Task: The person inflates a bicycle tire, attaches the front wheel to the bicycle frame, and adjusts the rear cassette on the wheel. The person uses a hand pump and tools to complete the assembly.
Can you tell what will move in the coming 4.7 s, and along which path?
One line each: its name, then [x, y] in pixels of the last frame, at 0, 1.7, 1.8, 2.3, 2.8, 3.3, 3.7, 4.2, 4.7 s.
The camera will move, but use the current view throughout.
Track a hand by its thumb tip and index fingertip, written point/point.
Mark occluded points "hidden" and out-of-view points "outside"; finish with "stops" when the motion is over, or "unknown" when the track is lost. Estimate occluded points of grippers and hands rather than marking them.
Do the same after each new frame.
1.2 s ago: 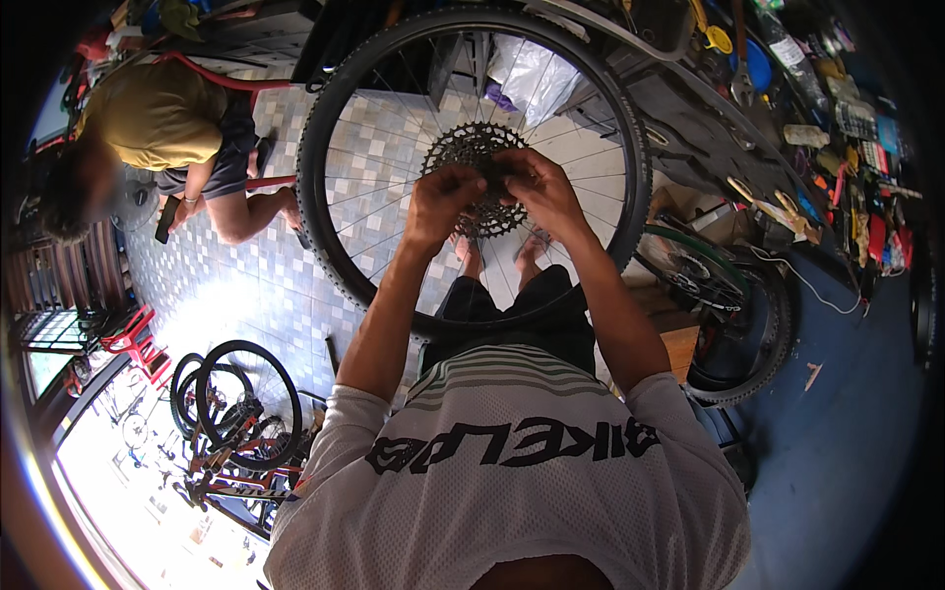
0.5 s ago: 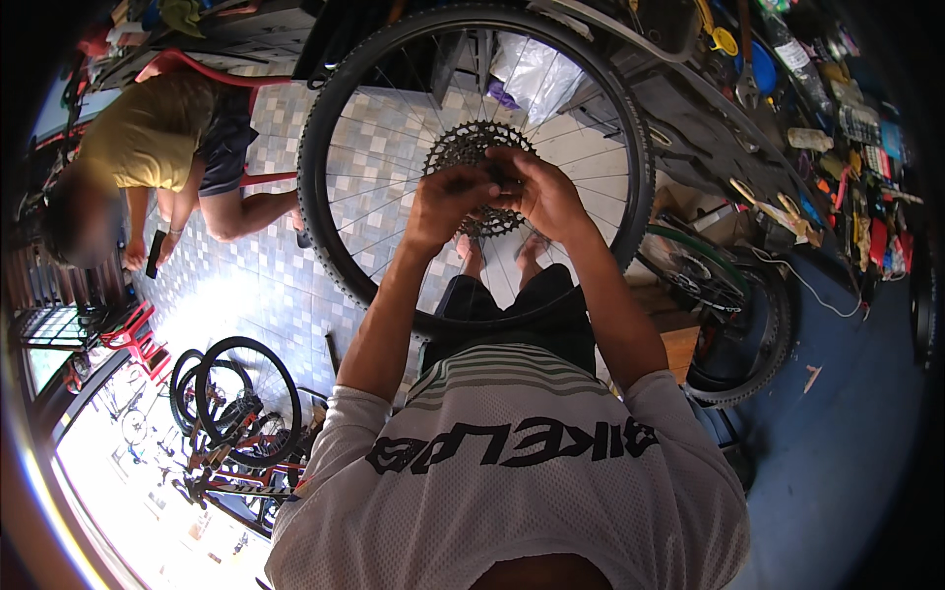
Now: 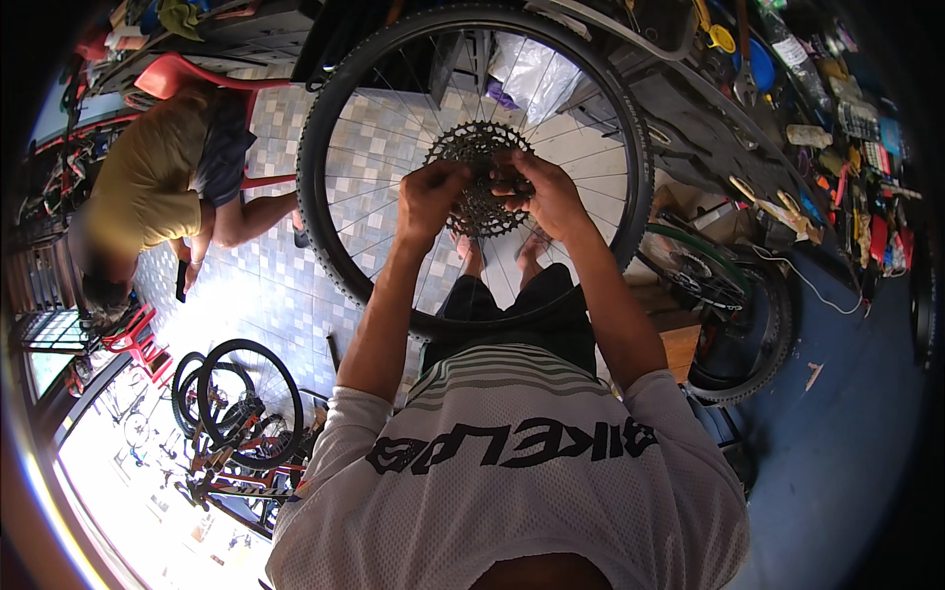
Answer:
left hand: [466, 173]/[468, 172] [467, 182]/[463, 170] [468, 182]/[464, 170] [466, 176]/[458, 161] [514, 200]/[506, 182] [510, 199]/[504, 185] [494, 180]/[487, 167] [488, 180]/[486, 172] [462, 161]/[466, 170]
right hand: [515, 155]/[498, 161] [496, 185]/[508, 190] [496, 186]/[509, 190] [496, 176]/[515, 168] [551, 141]/[500, 136] [555, 141]/[500, 136] [524, 150]/[491, 149] [499, 164]/[483, 154] [511, 162]/[495, 149]

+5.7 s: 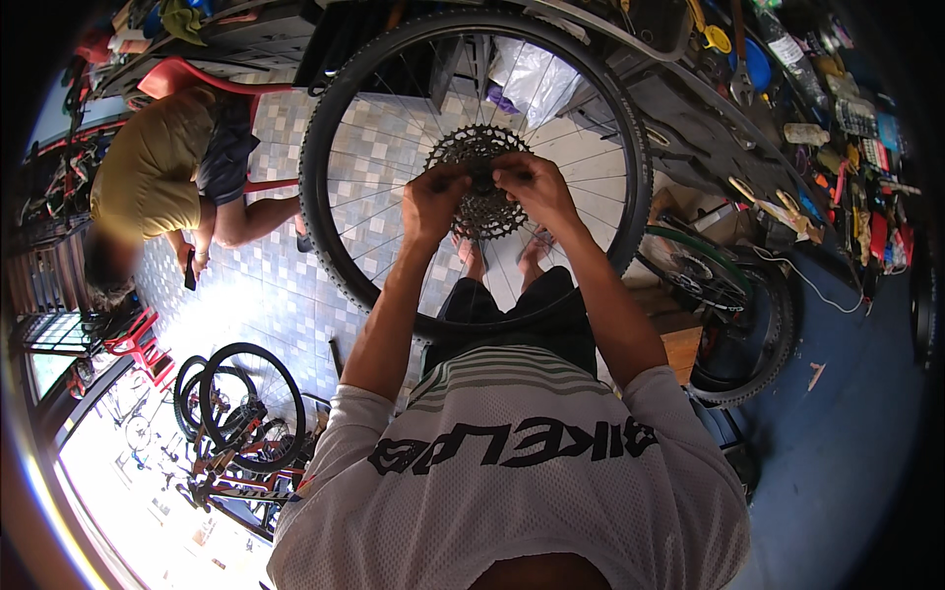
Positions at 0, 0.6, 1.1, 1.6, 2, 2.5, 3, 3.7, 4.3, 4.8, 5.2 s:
small metal lockring socket tool: hidden hidden hidden hidden hidden hidden hidden hidden hidden [629, 112] [557, 134]
left hand: [467, 181]/[463, 171] [468, 186]/[464, 177] [468, 186]/[462, 176] [471, 187]/[464, 166] [488, 204]/[480, 170] [482, 204]/[470, 164] [463, 188]/[459, 170] [485, 201]/[478, 169] [490, 201]/[485, 171] [490, 197]/[492, 168] [483, 196]/[486, 165]
right hand: [494, 177]/[493, 168] [494, 182]/[495, 174] [494, 180]/[495, 176] [499, 181]/[510, 164] [526, 174]/[525, 157] [496, 179]/[503, 165] [481, 194]/[492, 184] [707, 63]/[724, 64] [743, 61]/[749, 57] [620, 111]/[634, 93] [546, 146]/[550, 118]

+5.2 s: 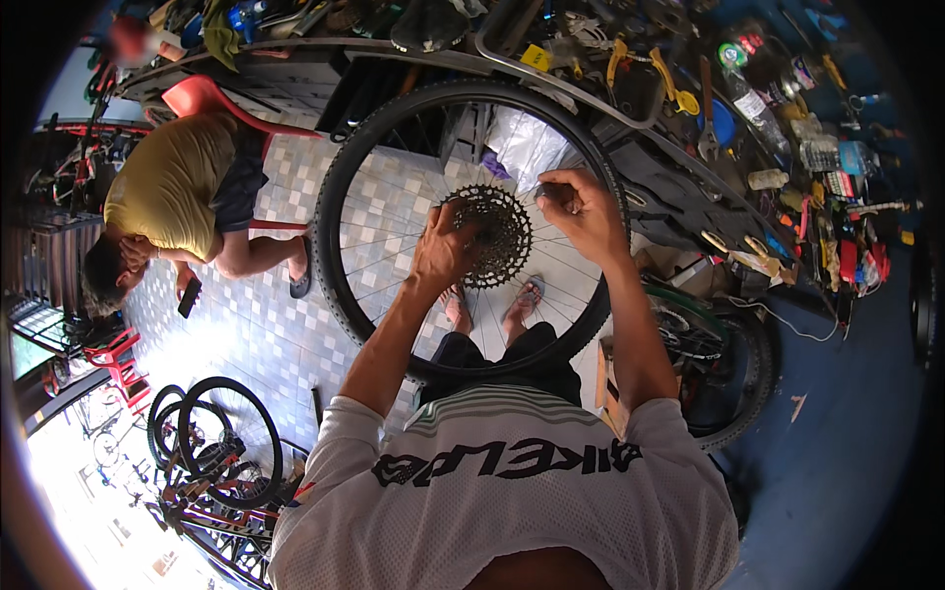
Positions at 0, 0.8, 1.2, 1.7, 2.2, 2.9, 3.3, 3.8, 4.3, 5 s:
bicycle rear wheel with black tire and cassette: [475, 233] [473, 232] [472, 232] [472, 233] [467, 232] [453, 235] [452, 236] [445, 236] [453, 233] [471, 233]
small metal lockring socket tool: [549, 193] [522, 215] [521, 218] [516, 224] [494, 237] [507, 239] [520, 238] [507, 239] [507, 241] [477, 241]
left hand: [481, 248]/[486, 220] [483, 251]/[485, 220] [482, 249]/[486, 217] [487, 253]/[490, 225] [437, 243]/[438, 204] [399, 253]/[393, 222] [402, 255]/[396, 224] [402, 255]/[398, 225] [402, 256]/[397, 225] [390, 253]/[385, 231]
right hand: [540, 203]/[544, 179] [519, 226]/[517, 204] [518, 229]/[515, 206] [513, 237]/[510, 214] [496, 246]/[488, 225] [498, 248]/[497, 231] [497, 248]/[515, 228] [472, 242]/[508, 232] [486, 246]/[513, 230] [636, 126]/[662, 146]

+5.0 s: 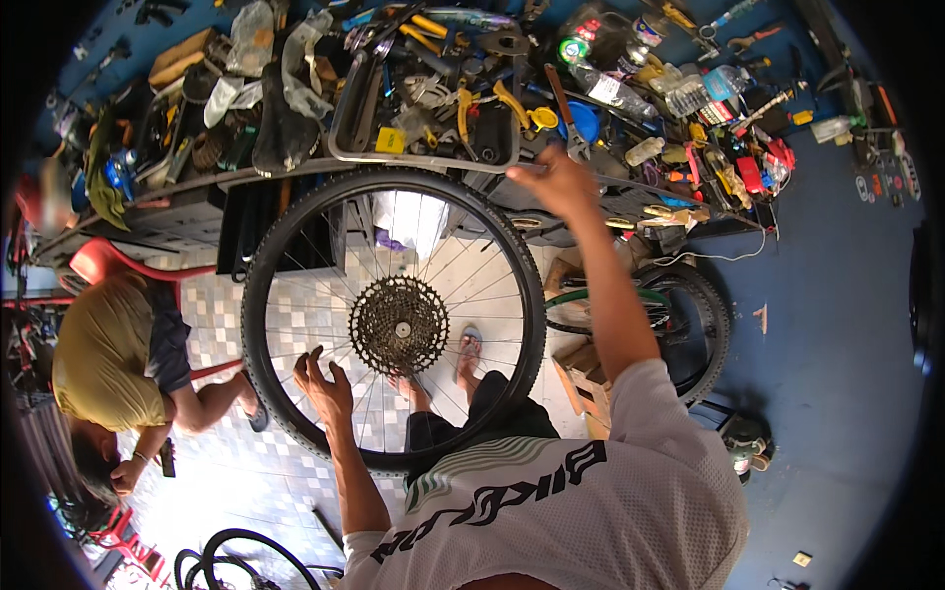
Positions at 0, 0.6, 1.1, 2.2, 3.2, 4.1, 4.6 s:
bicycle rear wheel with black tire and cassette: [396, 322] [425, 314] [405, 324] stops
adjustable wrench with brown handle: [567, 115] [600, 116] [764, 154] [450, 283] [465, 350] [457, 349] [457, 316]
left hand: [330, 366]/[318, 348] [376, 305]/[371, 284] [351, 335]/[349, 319] [414, 332]/[353, 301] [412, 330]/[350, 294] [408, 336]/[349, 296] [403, 333]/[350, 295]
right hand: [510, 167]/[541, 171] [609, 132]/[610, 133] [822, 167]/[814, 142] [426, 310]/[438, 306] [428, 338]/[424, 342] [421, 342]/[431, 345] [420, 324]/[432, 329]

